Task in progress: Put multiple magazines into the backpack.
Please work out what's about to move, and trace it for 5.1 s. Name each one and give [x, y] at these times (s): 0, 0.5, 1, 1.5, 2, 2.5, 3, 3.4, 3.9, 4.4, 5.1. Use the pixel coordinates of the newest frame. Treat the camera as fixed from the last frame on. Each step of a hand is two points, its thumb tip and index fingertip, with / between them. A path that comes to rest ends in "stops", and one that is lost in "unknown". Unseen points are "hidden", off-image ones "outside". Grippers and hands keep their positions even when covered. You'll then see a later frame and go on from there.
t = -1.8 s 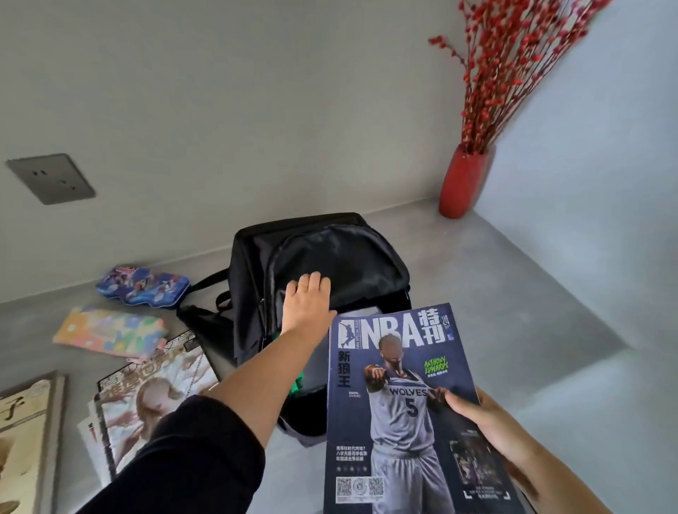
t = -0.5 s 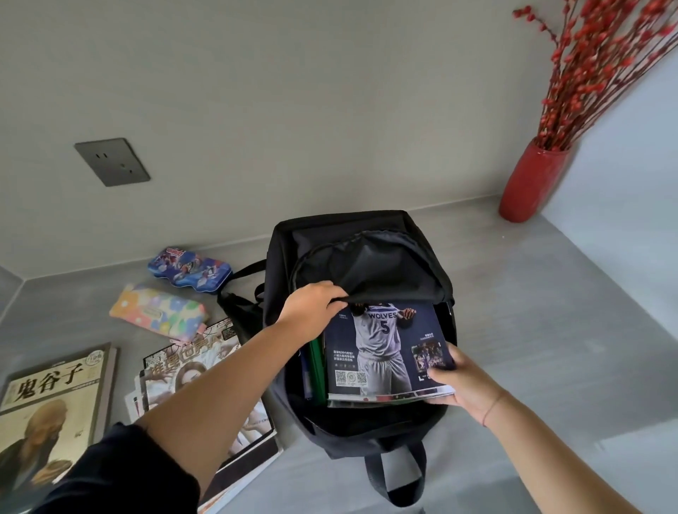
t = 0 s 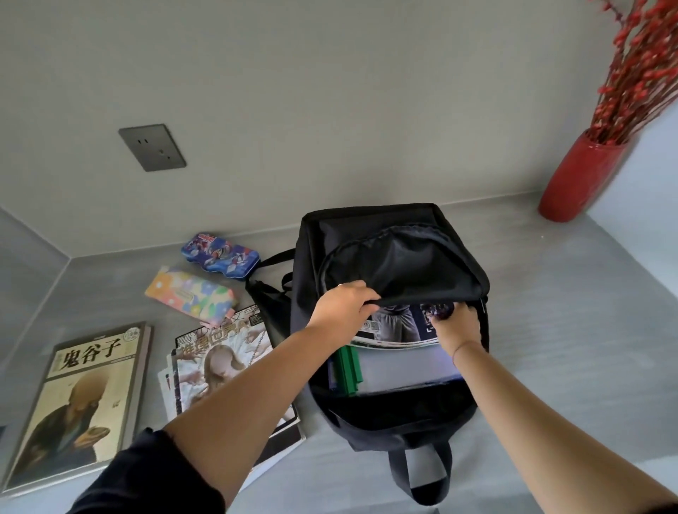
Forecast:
black Nike backpack: [390, 323] [376, 314] [376, 314] [376, 314] [376, 314] [376, 314] [376, 314] [376, 314] [376, 314] [379, 313] [381, 320]
magazine stack with blue NBA cover: [400, 325] [418, 326] stops
magazine stack with woman in white on cover: [228, 379] [228, 379] [218, 399] [212, 400] [189, 366] [212, 347] [425, 348] [452, 402] [468, 421] [446, 416] [405, 323]
left hand: [375, 297]/[378, 292] [248, 328]/[235, 313] [163, 407]/[167, 412] [172, 405]/[176, 401] [144, 390]/[137, 373] [177, 371]/[184, 370] [341, 282]/[327, 262] [394, 312]/[406, 283] [371, 345]/[385, 295] [360, 317]/[356, 294] [347, 258]/[345, 275]
right hand: [434, 315]/[447, 307] [293, 349]/[287, 328] [251, 370]/[252, 370] [241, 384]/[245, 368] [223, 358]/[212, 339] [227, 348]/[222, 349] [451, 356]/[442, 352] [491, 408]/[484, 403] [514, 430]/[506, 428] [494, 415]/[486, 421] [444, 337]/[444, 315]

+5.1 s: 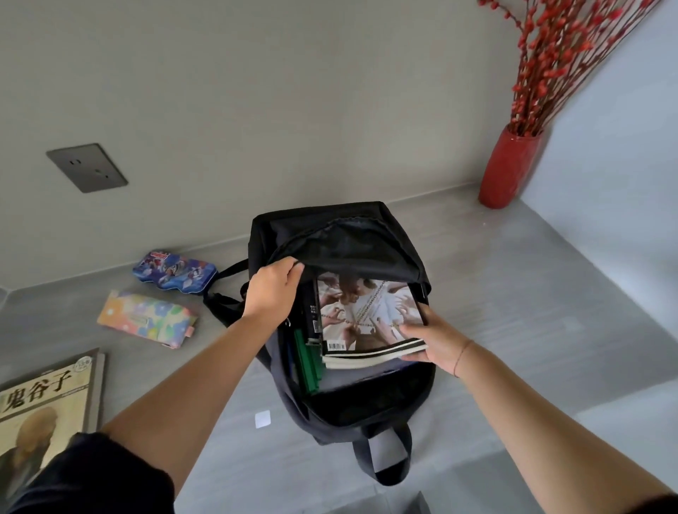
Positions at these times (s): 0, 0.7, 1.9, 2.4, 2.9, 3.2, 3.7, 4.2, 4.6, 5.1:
black Nike backpack: [341, 318] [343, 319] [377, 289] [377, 289] [377, 289] [338, 307] [334, 302] [345, 321] stops
magazine stack with woman in white on cover: [368, 318] [362, 302] [404, 299] stops
beige book with bald sage on cover: [44, 424] [44, 424] [66, 435] [92, 386] [269, 327] [402, 357] [414, 397] [356, 306] stops
left hand: [297, 262]/[296, 279] [296, 271]/[302, 277] outside [23, 421]/[43, 439] [204, 287]/[210, 299] [292, 316]/[300, 281] [316, 244]/[310, 254] [316, 262]/[310, 267] [319, 288]/[318, 288] [290, 282]/[271, 274]
right hand: [396, 326]/[396, 306] [388, 298]/[395, 274] [73, 431]/[68, 439] [106, 394]/[113, 368] [299, 343]/[295, 320] [451, 378]/[438, 345] [465, 415]/[447, 383] [391, 313]/[386, 303] [382, 300]/[384, 302] [406, 266]/[416, 243]

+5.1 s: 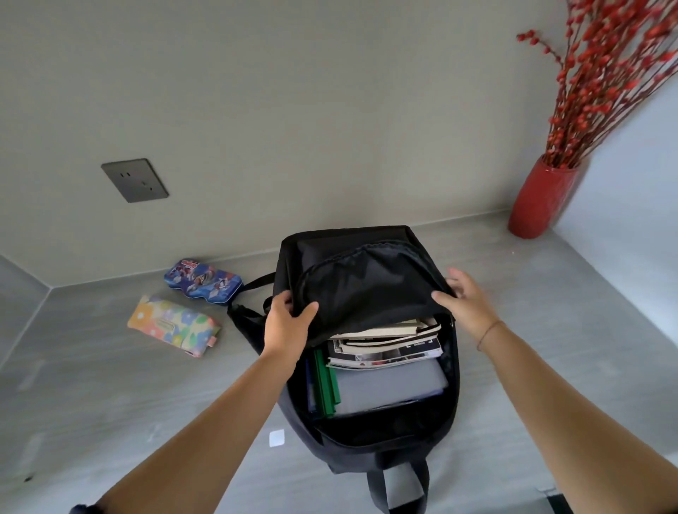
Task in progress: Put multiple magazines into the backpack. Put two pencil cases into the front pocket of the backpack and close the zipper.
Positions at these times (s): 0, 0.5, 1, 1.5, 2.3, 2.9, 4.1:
black Nike backpack: [366, 344] [365, 346] [372, 332] [372, 332] [372, 332] [372, 332] [368, 345]
pastel floral pencil pouch: [174, 325] [174, 325] [174, 325] [171, 324] [204, 283] [419, 287] [385, 312]
left hand: [314, 301]/[296, 292] [308, 399]/[324, 393] [245, 351]/[254, 337] [139, 315]/[133, 312] [177, 280]/[160, 279] [344, 283]/[341, 279] [359, 272]/[355, 274]
right hand: [432, 294]/[443, 271] [466, 364]/[436, 367] [311, 306]/[284, 312] [199, 337]/[202, 334] [219, 270]/[212, 265] [423, 276]/[421, 266] [397, 286]/[387, 298]

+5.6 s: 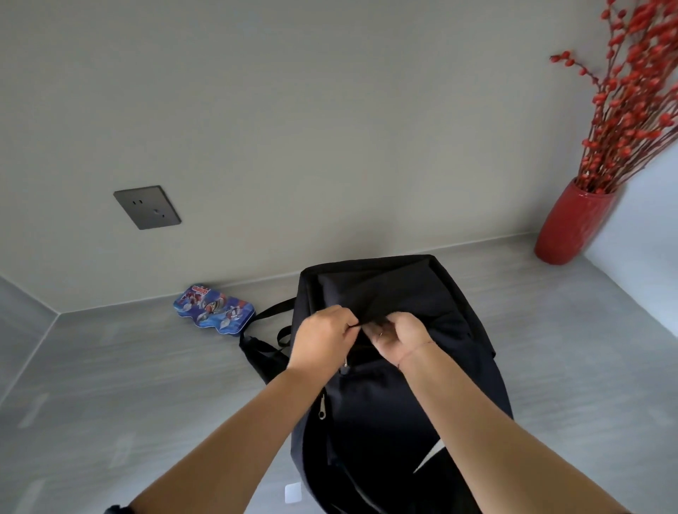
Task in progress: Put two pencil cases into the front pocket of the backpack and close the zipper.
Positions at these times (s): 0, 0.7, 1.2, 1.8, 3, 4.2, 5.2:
black Nike backpack: [397, 382] [399, 378] [392, 357] [392, 357] [392, 357] [396, 380] [395, 378]
blue cartoon pencil case: [214, 309] [214, 309] [214, 309] [209, 305] [441, 417] [400, 348] [388, 321]
left hand: [356, 326]/[353, 327] [344, 327]/[342, 330] [194, 322]/[189, 317] [183, 300]/[186, 302] [371, 334]/[366, 306] [357, 323]/[357, 317] [348, 338]/[350, 334]
right hand: [379, 308]/[371, 306] [407, 322]/[408, 320] [234, 323]/[231, 318] [231, 310]/[227, 308] [436, 367]/[411, 376] [398, 346]/[395, 351] [388, 319]/[381, 326]

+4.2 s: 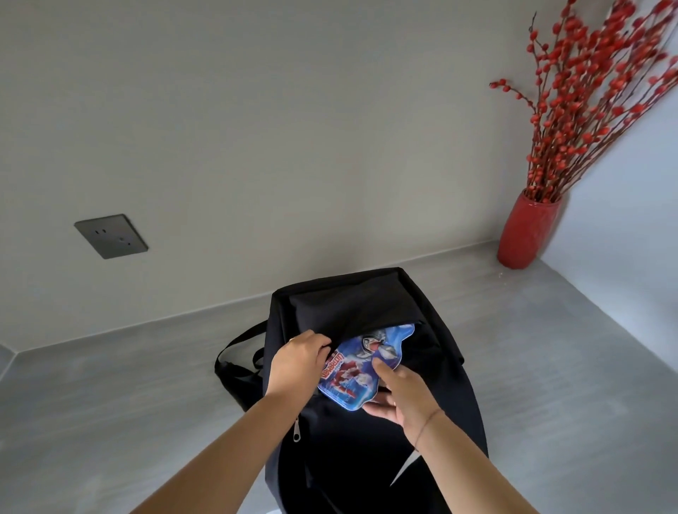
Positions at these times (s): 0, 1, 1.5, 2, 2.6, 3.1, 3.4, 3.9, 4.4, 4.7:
blue cartoon pencil case: [360, 364] [338, 339] [340, 346] [340, 346] [340, 346] [340, 346] hidden hidden hidden hidden
left hand: [328, 341]/[328, 335] [319, 356]/[322, 353] [317, 370]/[311, 361] [298, 362]/[300, 356] [320, 374]/[314, 355] [327, 370]/[318, 354] [334, 366]/[321, 345] [367, 350]/[366, 346] [300, 359]/[294, 352] [287, 411]/[273, 420]
right hand: [369, 360]/[366, 365] [358, 334]/[352, 342] [383, 348]/[382, 335] [381, 361]/[378, 345] [328, 358]/[321, 349] [337, 355]/[338, 360] [408, 332]/[404, 335] [437, 329]/[436, 331] [382, 361]/[386, 349] [292, 432]/[306, 425]

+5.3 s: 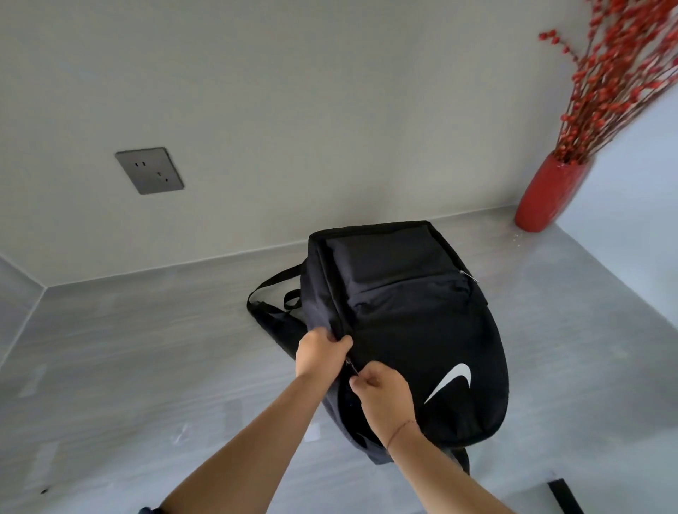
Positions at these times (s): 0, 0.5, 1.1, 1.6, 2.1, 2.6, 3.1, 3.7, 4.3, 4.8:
black Nike backpack: [405, 334] [406, 338] [416, 349] [428, 345] [434, 337] [424, 336] [420, 332] [420, 334] [389, 308] [357, 246]
left hand: [348, 336]/[335, 351] [399, 403]/[408, 388] [306, 416]/[331, 410] [504, 448]/[489, 427] [505, 428]/[489, 413] [518, 375]/[507, 371] [519, 407]/[524, 394] [388, 373]/[333, 393] [296, 301]/[291, 304] [320, 95]/[323, 114]
right hand: [354, 374]/[360, 389] [405, 425]/[418, 447] [495, 444]/[522, 468] [526, 433]/[559, 459] [554, 379]/[566, 389] [527, 370]/[537, 384] [503, 299]/[509, 305] [481, 321]/[477, 336] [453, 299]/[444, 297] [388, 253]/[372, 259]

